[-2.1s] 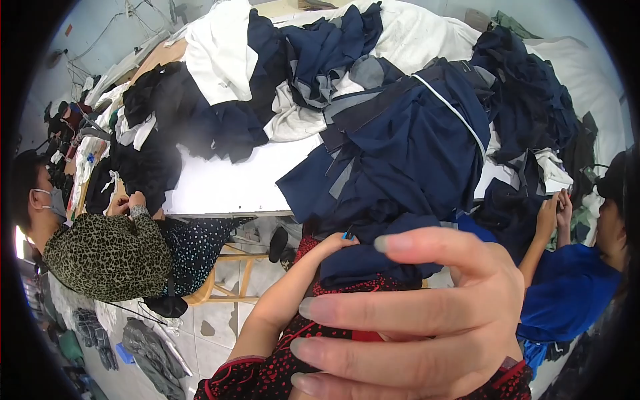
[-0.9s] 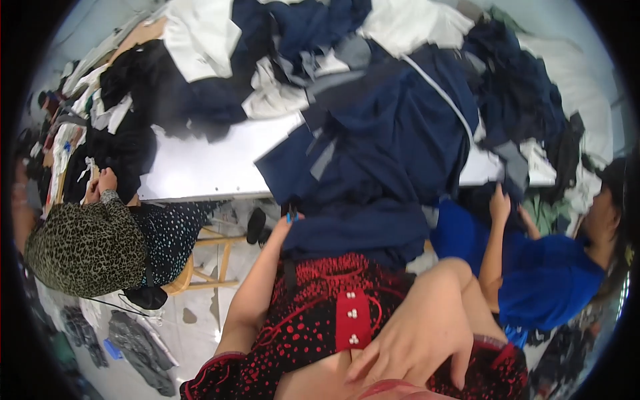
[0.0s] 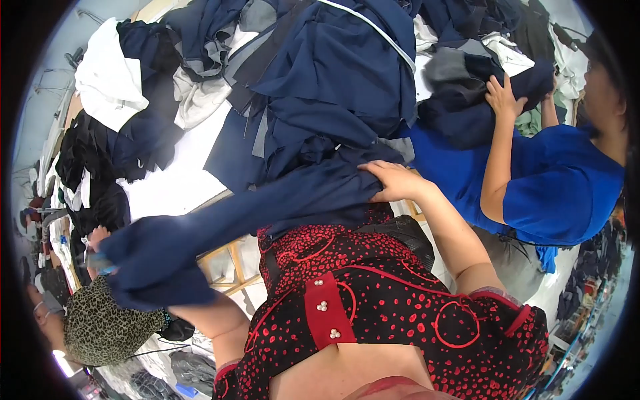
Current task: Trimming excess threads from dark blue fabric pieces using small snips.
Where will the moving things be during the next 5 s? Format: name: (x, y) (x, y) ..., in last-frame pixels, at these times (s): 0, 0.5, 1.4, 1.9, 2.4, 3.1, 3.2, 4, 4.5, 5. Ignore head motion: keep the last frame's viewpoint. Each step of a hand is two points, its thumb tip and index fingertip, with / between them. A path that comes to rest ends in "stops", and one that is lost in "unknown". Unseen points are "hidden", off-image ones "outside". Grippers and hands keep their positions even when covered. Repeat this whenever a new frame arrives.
blue-handled thread snips: (102, 265) (73, 98) (257, 203) (81, 234) (265, 217) (287, 187) (205, 200) hidden (69, 176) (36, 185)
dark blue garment: (285, 200) (278, 122) (316, 158) (234, 214) (292, 175) (312, 175) (291, 183) (188, 250) (275, 173) (225, 178)
right hand: (370, 202)/(361, 168) (357, 35)/(335, 15) (375, 151)/(379, 157) (329, 190)/(312, 181) (311, 191)/(276, 145) (365, 189)/(334, 191) (365, 174)/(336, 162) (326, 115)/(315, 96) (339, 151)/(331, 127) (318, 114)/(314, 113)

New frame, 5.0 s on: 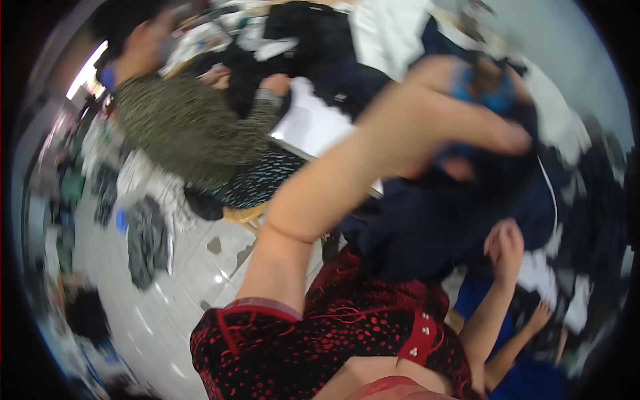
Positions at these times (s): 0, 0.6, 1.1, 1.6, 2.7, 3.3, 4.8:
blue-handled thread snips: (483, 85) (384, 85) (364, 235) (378, 226) (396, 268) (412, 249) (405, 252)
dark blue garment: (450, 215) (456, 199) (422, 251) (431, 251) (419, 253) (433, 245) (427, 252)
left hand: (527, 150)/(521, 113) (412, 126)/(423, 116) (374, 238)/(385, 236) (386, 230)/(397, 229) (401, 278)/(406, 274) (417, 268)/(414, 265) (408, 262)/(408, 258)
right hand: (487, 234)/(484, 230) (503, 242)/(511, 225) (458, 274)/(465, 252) (478, 271)/(473, 263) (437, 289)/(442, 286) (434, 279)/(438, 261) (464, 260)/(465, 258)

